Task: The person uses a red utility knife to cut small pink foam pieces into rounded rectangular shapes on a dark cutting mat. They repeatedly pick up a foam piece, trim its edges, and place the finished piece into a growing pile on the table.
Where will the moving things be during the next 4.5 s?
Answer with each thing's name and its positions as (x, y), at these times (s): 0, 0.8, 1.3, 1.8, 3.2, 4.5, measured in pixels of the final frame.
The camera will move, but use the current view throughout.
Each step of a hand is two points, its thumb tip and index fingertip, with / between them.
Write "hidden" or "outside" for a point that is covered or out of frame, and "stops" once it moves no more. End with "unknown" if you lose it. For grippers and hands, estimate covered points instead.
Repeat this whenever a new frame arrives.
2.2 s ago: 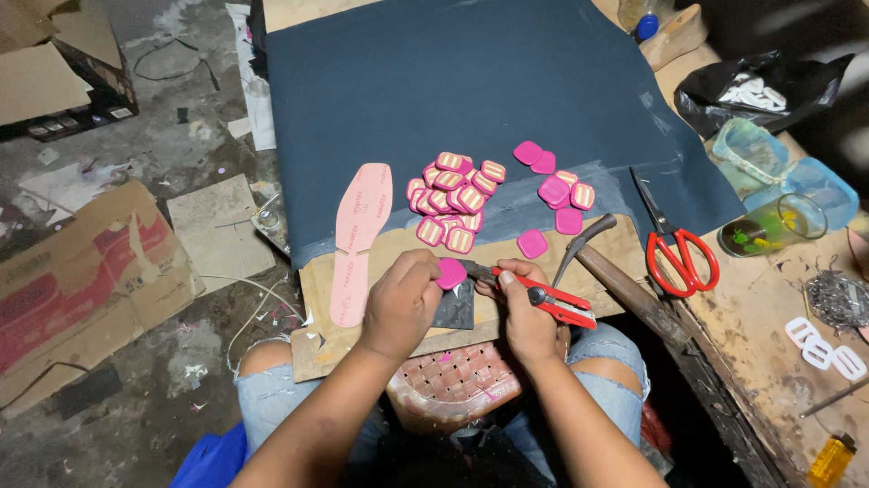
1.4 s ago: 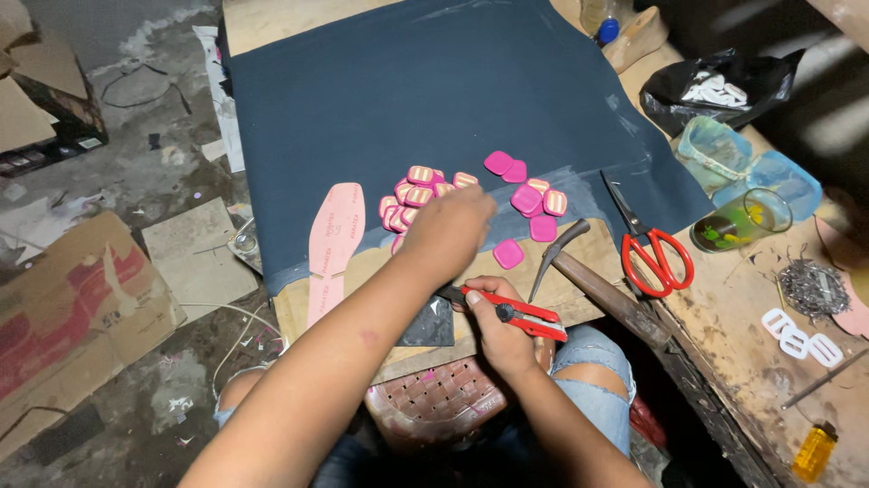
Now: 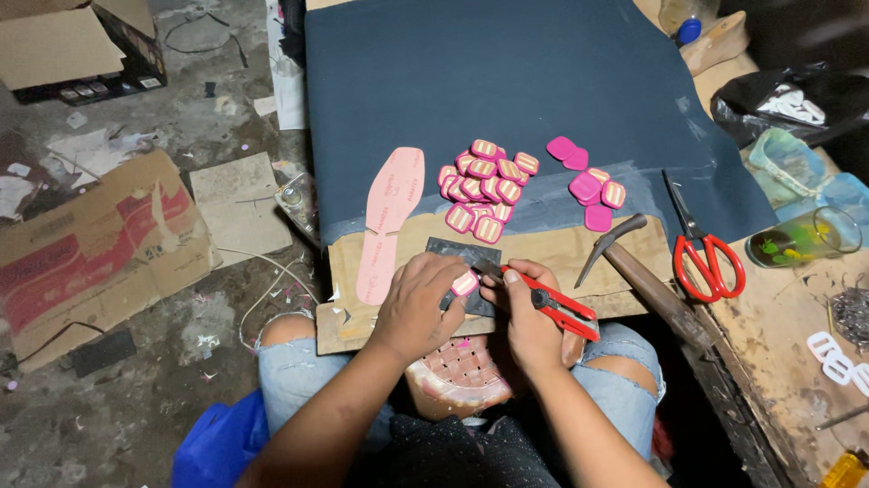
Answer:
red utility knife: (549, 300) (537, 281) (521, 304) (507, 310) (464, 340) (510, 316)
left hand: (461, 301)/(464, 268) (459, 299)/(456, 281) (457, 294)/(454, 277) (453, 292)/(450, 279) (439, 301)/(439, 285) (456, 268)/(449, 279)
right hand: (514, 275)/(512, 264) (504, 258)/(500, 248) (489, 286)/(493, 272) (473, 284)/(477, 271) (446, 311)/(444, 281) (474, 292)/(479, 275)

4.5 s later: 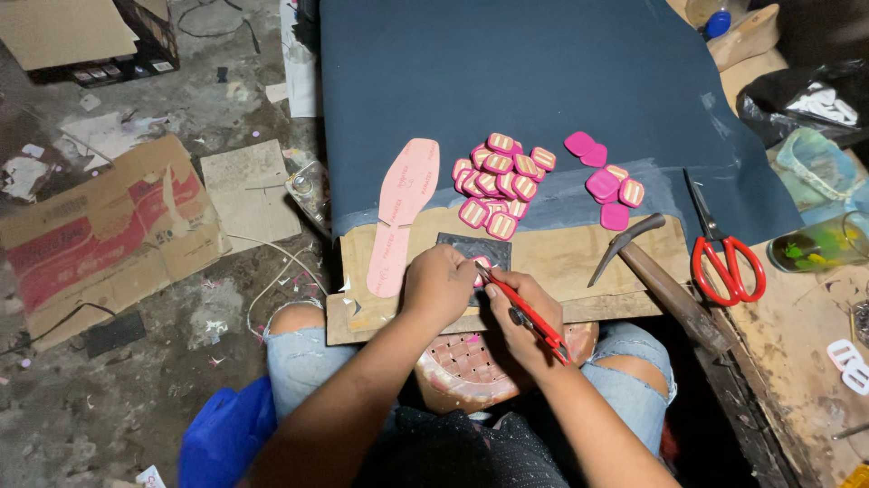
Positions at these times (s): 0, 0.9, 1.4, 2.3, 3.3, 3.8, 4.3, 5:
red utility knife: (527, 314) (548, 318) (597, 286) (605, 282) (564, 297) (549, 293) (538, 285) (525, 314)
pink foam piece: (481, 268) (480, 267) (497, 235) hidden (516, 174) stops
pink foam piece: (578, 142) (578, 142) (578, 142) (602, 130) (480, 276) (477, 275) stops
left hand: (472, 264)/(465, 275) (469, 265)/(465, 267) (499, 229)/(501, 223) (618, 117)/(623, 114) (490, 300)/(481, 276) (481, 293)/(474, 274) (479, 292)/(473, 280) (469, 294)/(463, 280)
right hand: (490, 288)/(496, 272) (506, 295)/(505, 281) (566, 261)/(566, 249) (575, 256)/(571, 245) (523, 280)/(525, 266) (509, 279)/(509, 265) (499, 279)/(496, 271) (486, 294)/(491, 275)

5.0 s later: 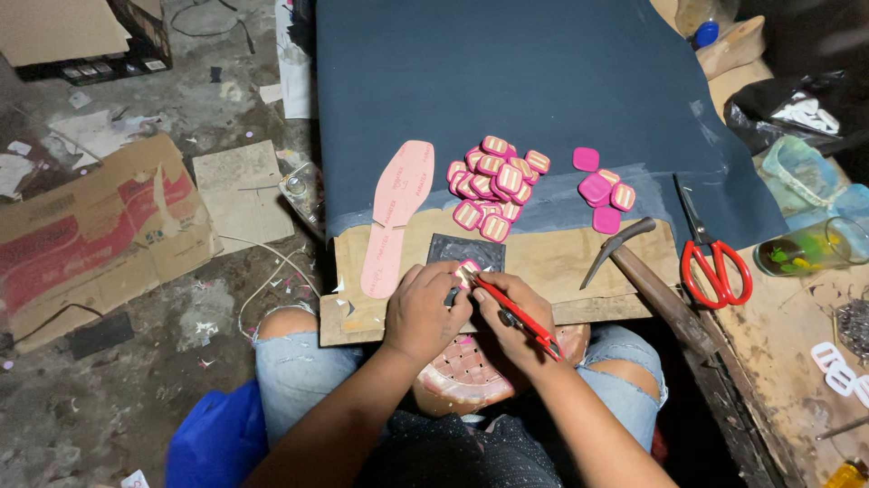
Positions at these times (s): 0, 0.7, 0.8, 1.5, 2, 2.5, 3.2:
red utility knife: (517, 314) (537, 312) (538, 313) (534, 318) (584, 284) (592, 282) (585, 284)
pink foam piece: (467, 274) (471, 277) (471, 277) (479, 275) (518, 213) hidden hidden
left hand: (462, 295)/(457, 281) (462, 291)/(451, 267) (462, 279)/(453, 269) (463, 274)/(459, 274) (493, 207)/(495, 200) (610, 167)/(619, 168) (508, 269)/(514, 259)
right hand: (479, 295)/(484, 276) (494, 296)/(497, 279) (496, 296)/(499, 279) (494, 304)/(495, 291) (552, 260)/(549, 250) (558, 256)/(554, 247) (550, 261)/(548, 252)

